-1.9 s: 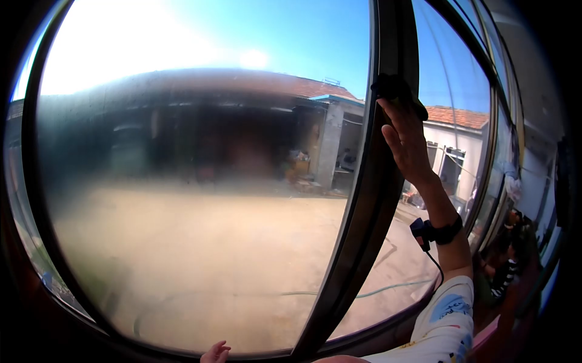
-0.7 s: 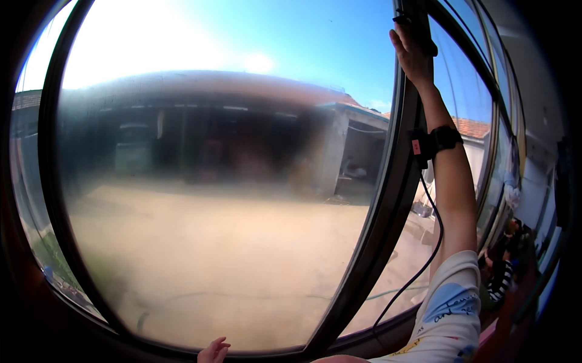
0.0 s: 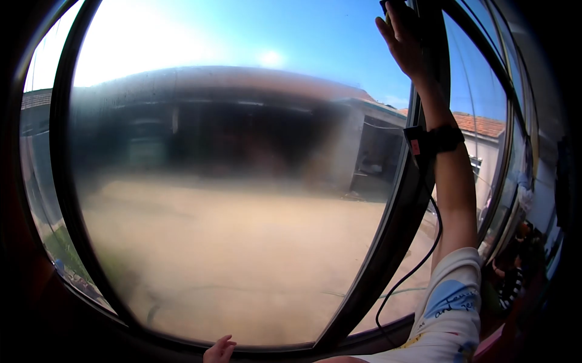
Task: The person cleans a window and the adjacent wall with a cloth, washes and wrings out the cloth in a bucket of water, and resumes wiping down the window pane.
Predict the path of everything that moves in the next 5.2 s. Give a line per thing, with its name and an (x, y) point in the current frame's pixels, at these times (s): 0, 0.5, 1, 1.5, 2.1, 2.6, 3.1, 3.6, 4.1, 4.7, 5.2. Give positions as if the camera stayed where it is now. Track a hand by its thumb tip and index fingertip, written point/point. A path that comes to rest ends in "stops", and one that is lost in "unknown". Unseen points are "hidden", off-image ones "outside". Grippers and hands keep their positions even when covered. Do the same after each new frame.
yellow and black cleaning cloth: (400, 14) (371, 30) (391, 148) hidden hidden (313, 338) (297, 356) (322, 328) (315, 355) (275, 357) (178, 345)
left hand: (231, 348)/(228, 337) (254, 346)/(252, 337) (259, 356)/(257, 347) (228, 344)/(229, 334) (198, 346)/(205, 339) (206, 349)/(212, 341) (202, 360)/(204, 351) (179, 352)/(185, 343) (148, 351)/(152, 343) outside/(140, 355) (96, 355)/(96, 347)
right hand: (373, 27)/(384, 9) (351, 63)/(351, 27) (359, 202)/(373, 157) (389, 48)/(397, 21) (343, 267)/(366, 241) (297, 341)/(312, 334) (317, 358)/(306, 357) (349, 328)/(334, 327) (323, 353)/(328, 351) (278, 354)/(287, 357) (179, 343)/(187, 344)

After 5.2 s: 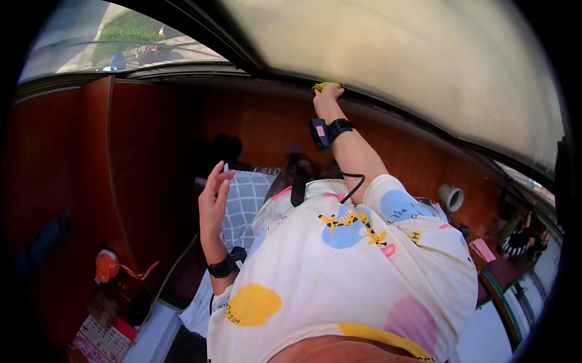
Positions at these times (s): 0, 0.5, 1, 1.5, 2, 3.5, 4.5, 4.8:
yellow and black cleaning cloth: (326, 86) (257, 79) (297, 108) (284, 103) (343, 100) (255, 76) hidden hidden
left hand: (230, 180)/(223, 162) (206, 202)/(198, 186) (280, 111)/(268, 96) (281, 100)/(278, 99) (185, 120)/(188, 117) (182, 160)/(185, 157) (184, 124)/(187, 120) (180, 117)/(184, 112)
right hand: (331, 84)/(339, 84) (266, 79)/(264, 74) (307, 97)/(295, 90) (298, 100)/(286, 98) (341, 94)/(356, 96) (255, 69)/(257, 70) unknown

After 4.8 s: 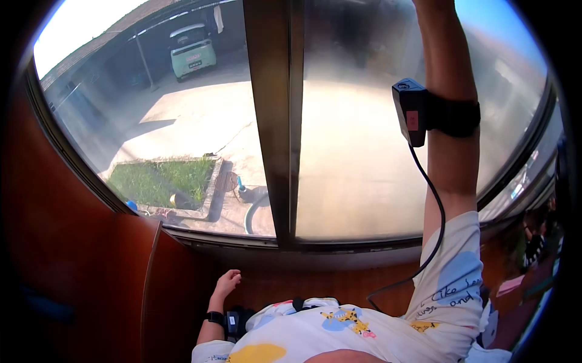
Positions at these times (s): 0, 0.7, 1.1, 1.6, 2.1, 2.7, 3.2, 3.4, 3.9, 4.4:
yellow and black cleaning cloth: (262, 60) outside (250, 89) outside hidden (275, 6) outside hidden hidden hidden
left hand: (240, 275)/(240, 272) (244, 265)/(245, 262) (237, 267)/(238, 263) (246, 255)/(247, 250) (249, 245)/(249, 239) (239, 152)/(220, 122) (273, 37)/outside (265, 33)/outside (274, 19)/outside (273, 21)/outside

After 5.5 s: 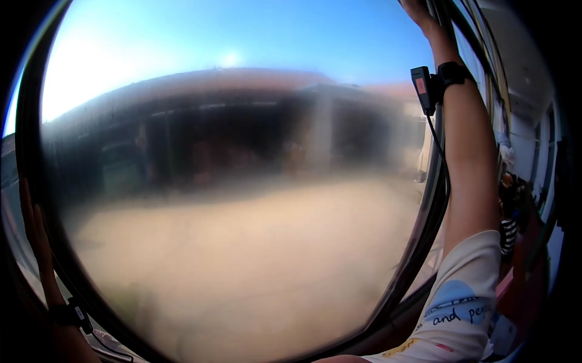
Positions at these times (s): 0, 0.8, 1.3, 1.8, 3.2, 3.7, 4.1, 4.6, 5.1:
yellow and black cleaning cloth: hidden hidden hidden (427, 5) hidden (431, 23) (438, 91) (406, 50) outside
left hand: (37, 207)/(26, 182) (34, 213)/(23, 204) unknown

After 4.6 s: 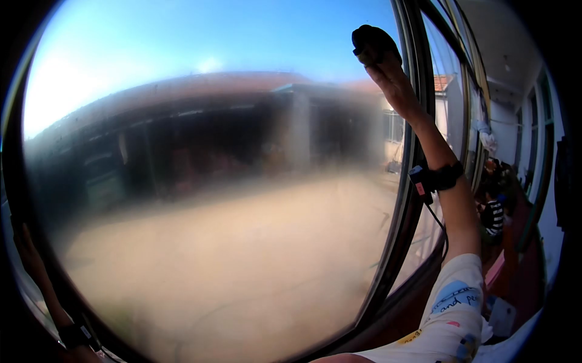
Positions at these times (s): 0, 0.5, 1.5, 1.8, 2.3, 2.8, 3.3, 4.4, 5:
yellow and black cleaning cloth: (375, 46) (374, 0) (20, 217) hidden hidden (46, 243) (115, 303) (181, 275) (166, 10)
right hand: (368, 70)/(363, 57) outside (29, 230)/(20, 223) unknown

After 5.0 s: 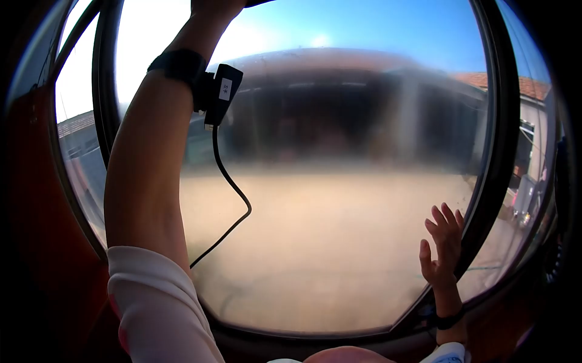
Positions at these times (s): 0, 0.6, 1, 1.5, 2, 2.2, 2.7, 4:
yellow and black cleaning cloth: (255, 3) (351, 219) (383, 202) (420, 181) (467, 29) (482, 168) (491, 61) (454, 20)
left hand: outside (349, 244)/(380, 221) (360, 14)/outside (411, 196)/(441, 177) (473, 42)/(473, 11) (478, 190)/(496, 167) (493, 73)/(501, 47) (466, 18)/outside
right hand: (425, 240)/(423, 224) (423, 228)/(435, 199) (411, 303)/(420, 281) (422, 311)/(427, 297) (443, 316)/(446, 306) (443, 317)/(445, 307) (449, 324)/(452, 314) (441, 336)/(444, 327)

